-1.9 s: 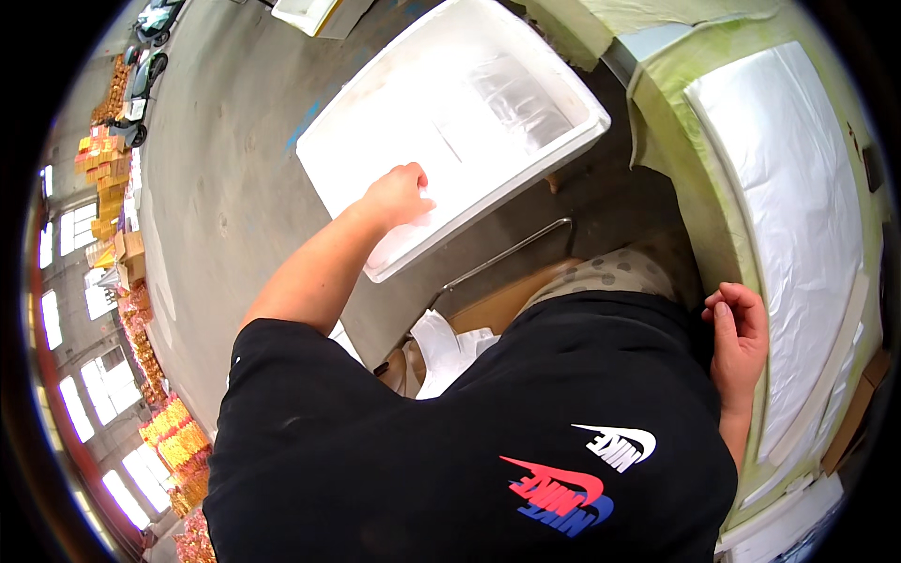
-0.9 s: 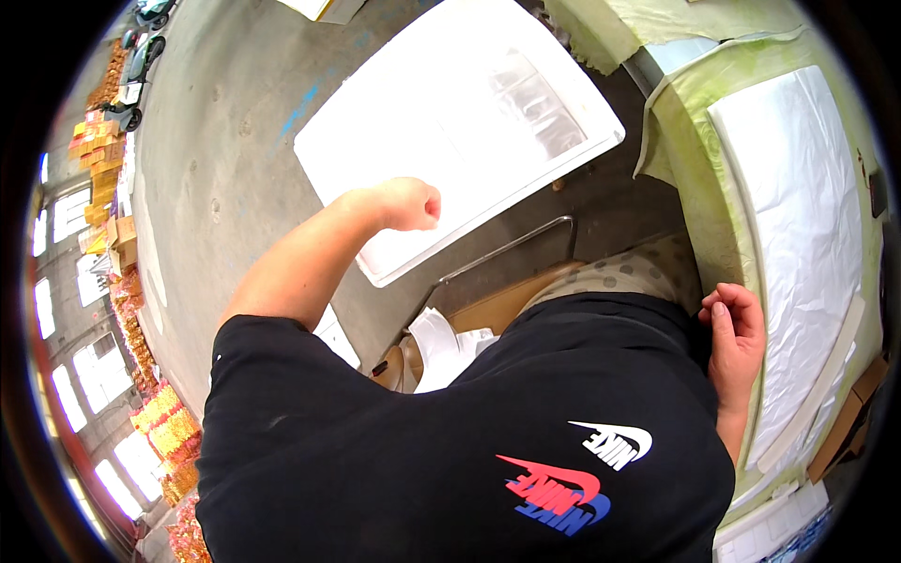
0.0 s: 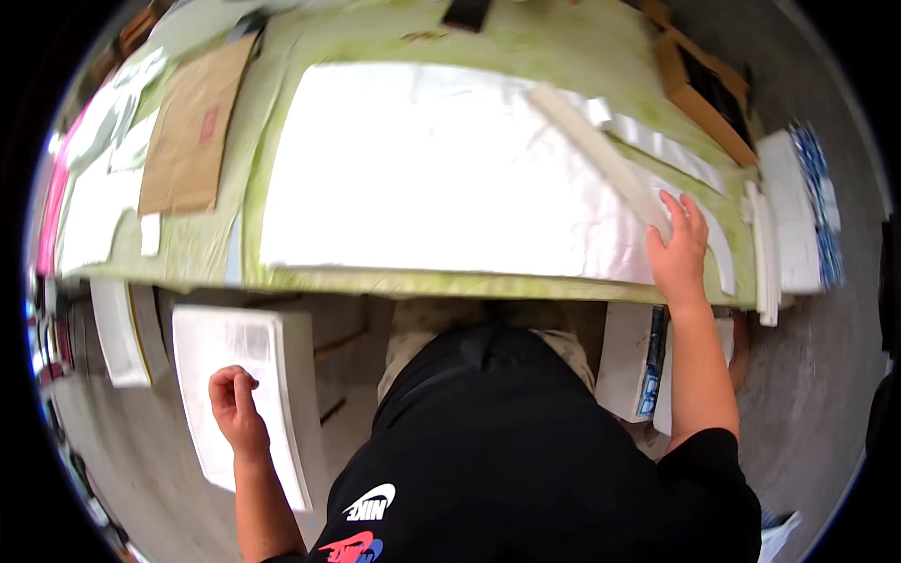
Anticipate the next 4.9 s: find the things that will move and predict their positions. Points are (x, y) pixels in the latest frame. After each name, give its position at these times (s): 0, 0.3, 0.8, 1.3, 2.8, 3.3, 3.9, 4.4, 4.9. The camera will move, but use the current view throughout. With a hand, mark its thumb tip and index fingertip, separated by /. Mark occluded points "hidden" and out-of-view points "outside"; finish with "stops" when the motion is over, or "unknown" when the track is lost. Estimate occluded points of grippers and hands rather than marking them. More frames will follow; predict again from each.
long off-white rolling tube: (602, 155) (608, 185) (585, 215) (579, 216) (579, 216) (579, 216) (579, 216) (578, 211) (526, 196)
thin white plastic apron: (472, 176) (472, 176) (472, 176) (472, 176) (518, 189) (548, 164) (464, 163) (473, 165) (463, 170)
left hand: (238, 371)/(238, 371) (428, 278)/(431, 251) (595, 268)/(598, 238) (644, 248)/(641, 227) (642, 238)/(632, 234) (660, 176)/(647, 166) (489, 156)/(503, 129) (546, 227)/(558, 182) (554, 233)/(557, 208)
right hand: (645, 227)/(653, 196) (643, 273)/(655, 245) (650, 260)/(668, 237) (644, 244)/(657, 211) (643, 313)/(658, 299) (635, 231)/(651, 194) (612, 284)/(615, 268) (578, 285)/(580, 261) (563, 226)/(569, 198)

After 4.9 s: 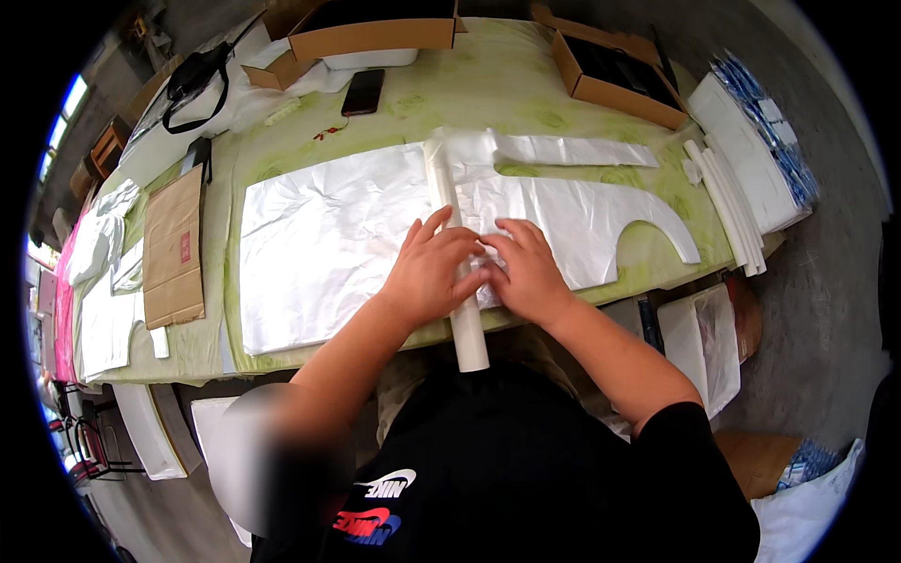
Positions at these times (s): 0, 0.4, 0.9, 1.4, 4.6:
long off-white rolling tube: (453, 246) (429, 249) (418, 253) (402, 255) (284, 285)
thin white plastic apron: (401, 239) (385, 239) (340, 249) (317, 250) (274, 265)
left hand: (479, 274)/(477, 249) (440, 295)/(436, 254) (405, 264)/(421, 240) (368, 265)/(387, 242) (296, 289)/(275, 253)
right hand: (492, 263)/(487, 235) (464, 194)/(467, 164) (396, 305)/(377, 294) (379, 323)/(371, 318) unknown

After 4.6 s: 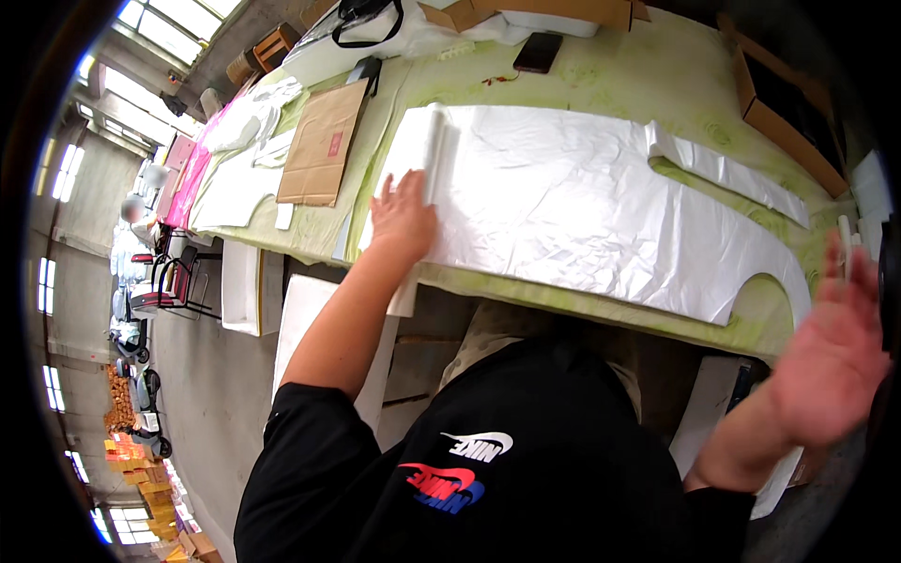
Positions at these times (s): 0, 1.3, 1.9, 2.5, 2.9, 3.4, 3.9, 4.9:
long off-white rolling tube: (420, 204) (521, 209) (607, 254) (638, 319) (657, 418) (682, 325) (678, 223) (689, 207)
thin white plastic apron: (415, 183) (519, 189) (604, 232) (614, 246) (618, 241) (618, 221) (619, 242) (581, 276)
left hand: (428, 210)/(419, 173) (542, 184)/(505, 140) (569, 144)/(568, 128) (571, 148)/(569, 146) (586, 154)/(582, 149) (589, 328)/(633, 290) (578, 304)/(625, 289) (565, 301)/(590, 239)

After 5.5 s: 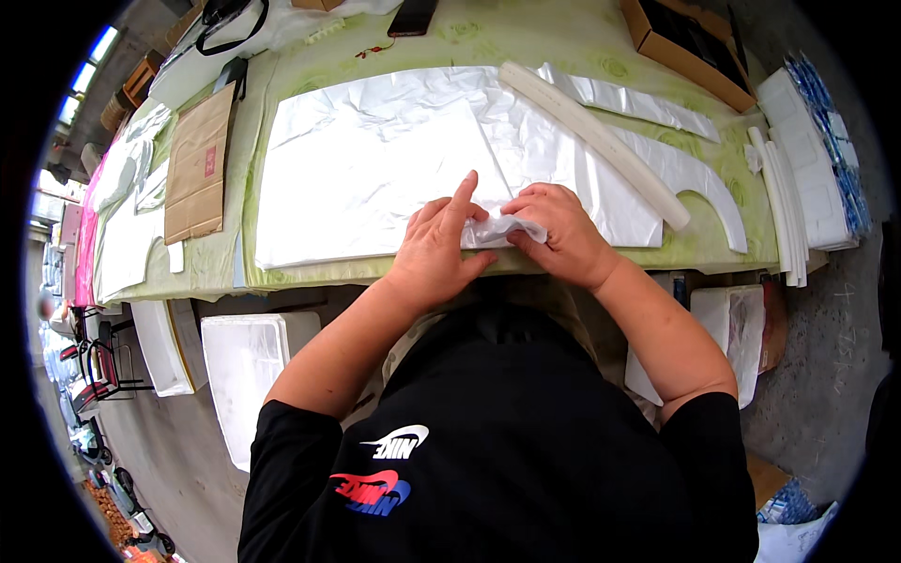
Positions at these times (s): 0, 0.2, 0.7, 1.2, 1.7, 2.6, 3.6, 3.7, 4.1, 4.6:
thin white plastic apron: (500, 225) (499, 205) (493, 187) (503, 191) (528, 223) (544, 202) (485, 274) (475, 290) (425, 296) (263, 417)
left hand: (485, 252)/(471, 172) (481, 241)/(467, 173) (475, 212)/(462, 156) (498, 208)/(503, 160) (493, 286)/(541, 235) (522, 213)/(510, 206) (470, 270)/(480, 271) (467, 269)/(479, 266) (406, 279)/(407, 277) (261, 413)/(262, 410)
right hand: (513, 237)/(511, 224) (505, 214)/(512, 214) (497, 181)/(509, 178) (513, 191)/(523, 162) (550, 261)/(549, 243) (556, 229)/(566, 226) (503, 275)/(502, 241) (493, 280)/(490, 247) (441, 266)/(435, 252) (429, 259)/(415, 251)

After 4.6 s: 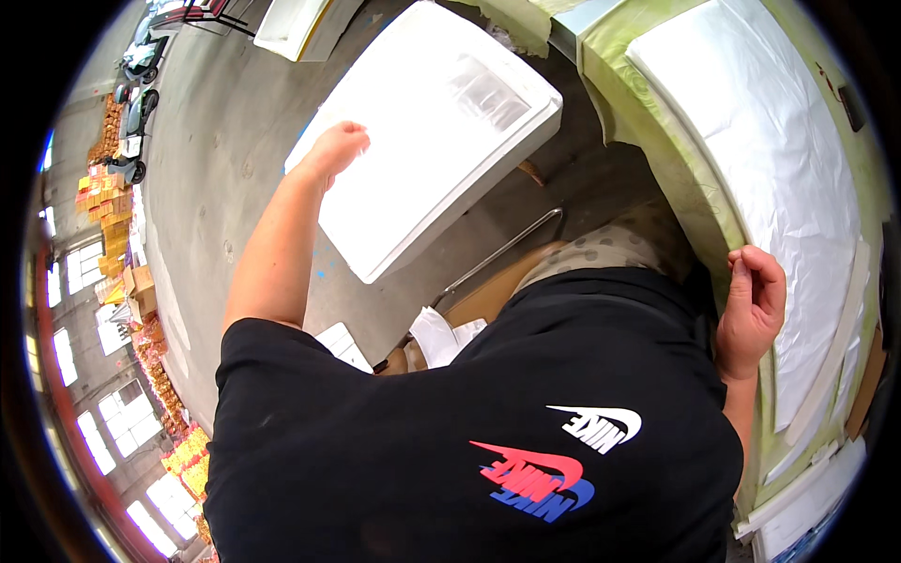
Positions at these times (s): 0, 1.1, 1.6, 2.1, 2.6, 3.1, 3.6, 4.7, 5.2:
long off-white rolling tube: (838, 345) (838, 345) (835, 318) (802, 336) (802, 336) (798, 331) (792, 313) stops
thin white plastic apron: (369, 145) (413, 150) hidden hidden hidden hidden hidden hidden hidden
thin white plastic apron: (771, 183) (771, 183) (771, 183) (771, 183) (771, 183) (771, 183) (771, 183) (767, 235) (774, 238)
left hand: (372, 139)/(374, 136) (414, 159)/(400, 145) (422, 53)/(421, 34) (784, 168)/(806, 144) (759, 137)/(771, 103) (789, 347)/(818, 335) (790, 378)/(805, 385) (803, 401)/(805, 380) (861, 352)/(862, 338)
right hand: (739, 266)/(745, 251) (734, 274)/(737, 265) (802, 383)/(826, 371) (822, 358)/(842, 359) (829, 364)/(840, 363) (752, 421)/(764, 423) (752, 430)/(764, 432) (805, 393)/(828, 399) (807, 400)/(831, 407)

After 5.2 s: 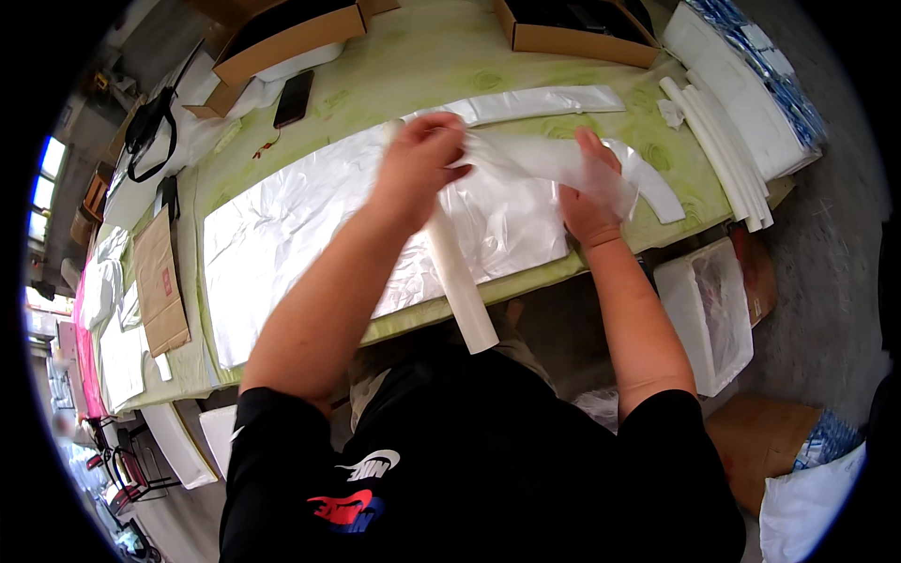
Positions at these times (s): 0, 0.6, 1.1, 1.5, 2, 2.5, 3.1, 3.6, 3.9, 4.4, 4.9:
long off-white rolling tube: (439, 239) (439, 239) (439, 239) (439, 239) (423, 236) (415, 242) (387, 250) (388, 249) (381, 258) (344, 267) (259, 296)
thin white plastic apron: (415, 211) (371, 239) (366, 240) (368, 223) (352, 230) (350, 234) (350, 233) (329, 242) (309, 250) (291, 255) (263, 271)
left hand: (452, 127)/(447, 122) (345, 229)/(339, 209) (350, 266)/(363, 248) (355, 207)/(347, 195) (402, 239)/(394, 215) (407, 238)/(409, 213) (386, 289)/(373, 255) (346, 280)/(328, 258) (345, 267)/(361, 249) (337, 296)/(343, 275) (250, 324)/(232, 285)
right hand: (565, 173)/(569, 133) (570, 171)/(570, 149) (573, 168)/(570, 155) (572, 169)/(569, 158) (446, 300)/(430, 282) (437, 272)/(427, 245) (411, 178)/(421, 144) (361, 249)/(343, 213) (353, 321)/(337, 307) (338, 378)/(324, 377) (364, 373)/(351, 373)

